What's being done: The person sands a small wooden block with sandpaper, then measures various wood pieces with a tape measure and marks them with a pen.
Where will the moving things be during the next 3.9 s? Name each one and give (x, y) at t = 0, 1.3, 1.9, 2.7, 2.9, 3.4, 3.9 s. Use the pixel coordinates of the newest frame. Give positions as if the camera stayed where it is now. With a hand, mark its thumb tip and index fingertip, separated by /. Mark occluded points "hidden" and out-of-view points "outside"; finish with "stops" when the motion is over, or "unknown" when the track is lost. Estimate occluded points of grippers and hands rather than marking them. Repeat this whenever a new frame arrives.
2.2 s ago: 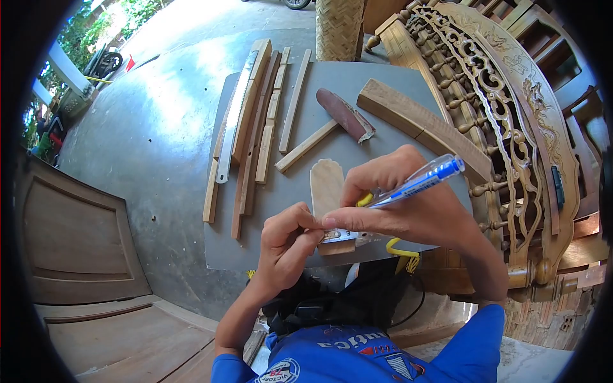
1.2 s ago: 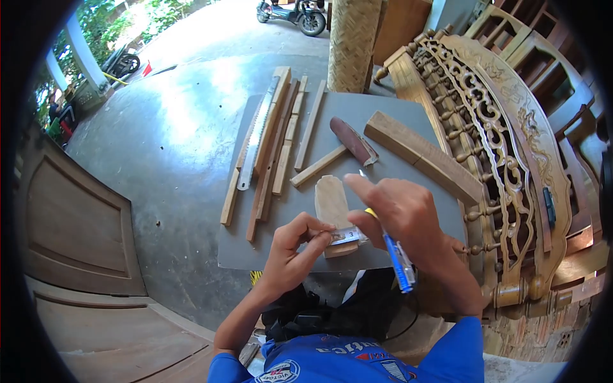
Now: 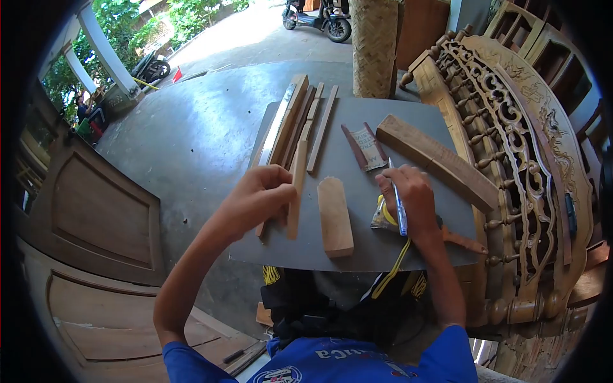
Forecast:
blue and clear ballpoint pen: (398, 201) (377, 252) (367, 260) (361, 267) stops
short thin wooden strip: (297, 190) (329, 205) (331, 204) (326, 206) stops
left hand: (296, 189)/(297, 190) (324, 257)/(330, 185) (325, 257)/(327, 189) (325, 254)/(322, 190) stops
right hand: (380, 180)/(388, 180) (342, 258)/(357, 224) (338, 256)/(344, 242) (339, 252)/(338, 234) stops

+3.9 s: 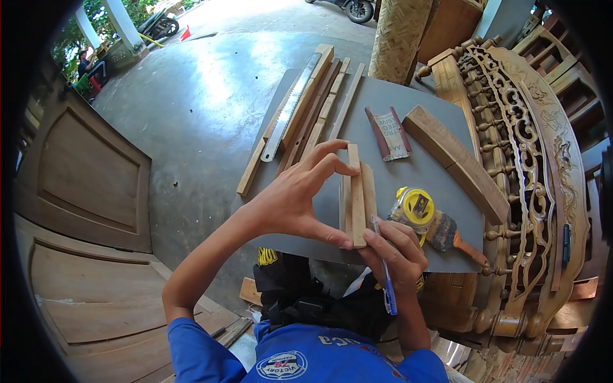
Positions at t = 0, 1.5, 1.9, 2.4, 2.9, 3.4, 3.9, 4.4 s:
left hand: (346, 251)/(348, 172) (348, 259)/(348, 174) (346, 261)/(351, 172) (345, 261)/(353, 170) (348, 260)/(353, 171) (347, 255)/(348, 175) (360, 227)/(348, 172) (360, 232)/(349, 166)

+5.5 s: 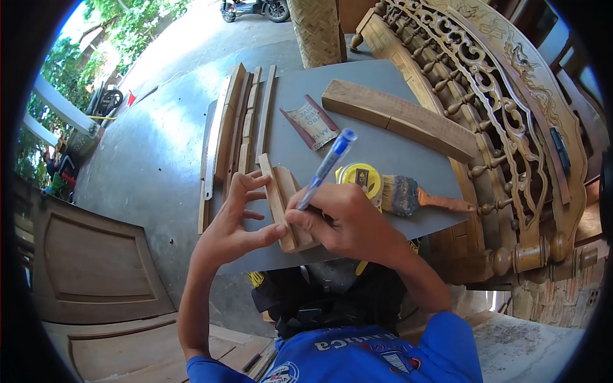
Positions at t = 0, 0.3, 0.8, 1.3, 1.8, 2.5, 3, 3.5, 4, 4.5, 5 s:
blue and clear ballpoint pen: (323, 174) (291, 171) (264, 129) (268, 120) (279, 132) (298, 178) (312, 197) (308, 182) (277, 113) (365, 256) (395, 226)
short thin wooden strip: (277, 203) (276, 202) (279, 208) (280, 206) (278, 202) (276, 202) (276, 201) (276, 201) (278, 203) (277, 202) (224, 187)
left hand: (287, 232)/(261, 178) (285, 231)/(261, 179) (287, 231)/(262, 184) (288, 230)/(261, 177) (287, 229)/(261, 178) (287, 231)/(259, 181) (282, 230)/(259, 181) (286, 231)/(263, 179) (286, 229)/(263, 181) (288, 230)/(262, 178) (222, 186)/(215, 164)
right hand: (293, 217)/(296, 209) (283, 214)/(293, 205) (275, 185)/(289, 180) (269, 168)/(283, 166) (273, 172)/(283, 169) (289, 230)/(302, 224) (293, 243)/(304, 233) (292, 239)/(299, 229) (269, 169)/(283, 164) (320, 268)/(318, 262) (378, 206)/(382, 195)

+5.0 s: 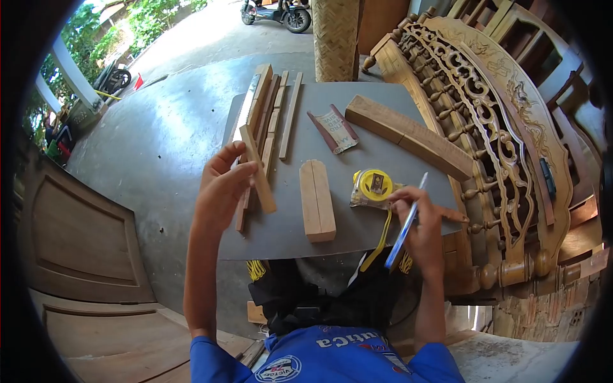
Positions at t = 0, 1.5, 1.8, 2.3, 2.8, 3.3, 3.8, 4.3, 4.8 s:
blue and clear ballpoint pen: (407, 222) (348, 247) (344, 242) (326, 186) (321, 213) (344, 213) (360, 185) (427, 195) (383, 216)
small wooden block with shaped end: (317, 200) (318, 198) (314, 189) (304, 150) (294, 191) (287, 195) (291, 193) (289, 207) (310, 211)
short thin wooden strip: (258, 169) (300, 237) (297, 218) (295, 163) (274, 170) (314, 153) (308, 144) (404, 165) (406, 180)
left hand: (257, 168)/(251, 148) (311, 246)/(305, 231) (304, 224)/(297, 215) (293, 166)/(289, 161) (281, 160)/(277, 159) (305, 159)/(309, 153) (297, 212)/(306, 156) (295, 185)/(291, 170) (336, 185)/(326, 174)
right hand: (394, 204)/(397, 196) (323, 251)/(343, 231) (316, 236)/(341, 221) (306, 184)/(328, 170) (291, 213)/(320, 193) (317, 213)/(343, 197) (345, 181)/(356, 171) (415, 188)/(425, 174) (368, 215)/(376, 181)

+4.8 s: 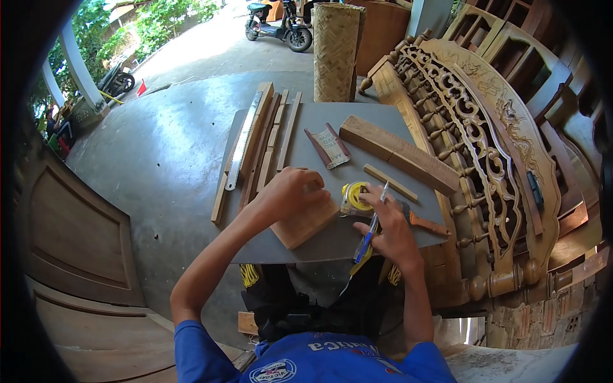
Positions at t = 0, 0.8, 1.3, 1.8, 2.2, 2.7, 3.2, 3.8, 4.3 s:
blue and clear ballpoint pen: (372, 226) (392, 207) (348, 203) (373, 201) (378, 188) (372, 197) (381, 208) (375, 211) (380, 211)
yellow tape measure: (356, 198) (380, 185) (316, 194) (345, 192) (347, 176) (343, 181) (347, 192) (341, 199) (335, 211)
small wooden block with shaped end: (305, 218) (317, 214) (314, 229) (296, 214) (306, 210) (303, 222) (303, 222) (303, 222) (295, 213)
left hand: (328, 196)/(320, 186) (319, 252)/(308, 176) (327, 250)/(302, 182) (314, 251)/(295, 197) (322, 238)/(314, 203) (307, 208)/(305, 189) (302, 220)/(300, 212) (279, 219)/(276, 212) (321, 251)/(295, 218)
right hand: (358, 224)/(365, 194) (350, 217)/(394, 161) (329, 230)/(326, 214) (348, 219)/(367, 194) (350, 200)/(376, 163) (335, 203)/(361, 164) (338, 218)/(370, 170) (326, 229)/(361, 177) (319, 246)/(349, 185)

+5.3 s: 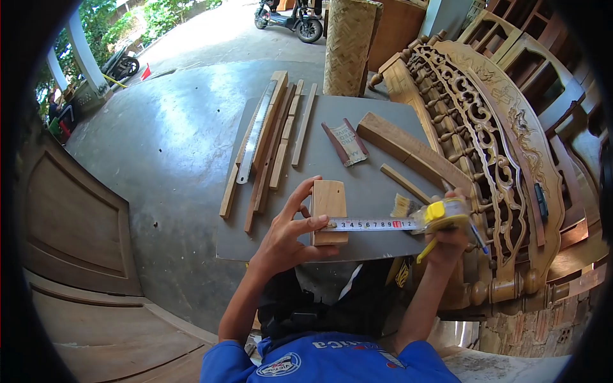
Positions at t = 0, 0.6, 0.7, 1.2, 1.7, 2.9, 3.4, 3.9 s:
blue and clear ballpoint pen: (469, 223) (446, 219) (445, 221) (441, 247) (395, 244) hidden hidden hidden
yellow tape measure: (443, 216) (414, 218) (410, 219) (411, 223) (376, 216) stops
small wooden block with shaped end: (329, 213) (338, 209) (334, 209) (324, 217) (331, 228) hidden hidden (252, 288)
left hand: (335, 253)/(331, 219) (336, 255)/(332, 221) (334, 256)/(326, 220) (331, 254)/(292, 185) (322, 262)/(291, 179) unknown
right hand: (436, 237)/(455, 195) (408, 243)/(427, 197) (403, 243)/(420, 194) (399, 239)/(419, 213) (369, 234)/(394, 204) unknown

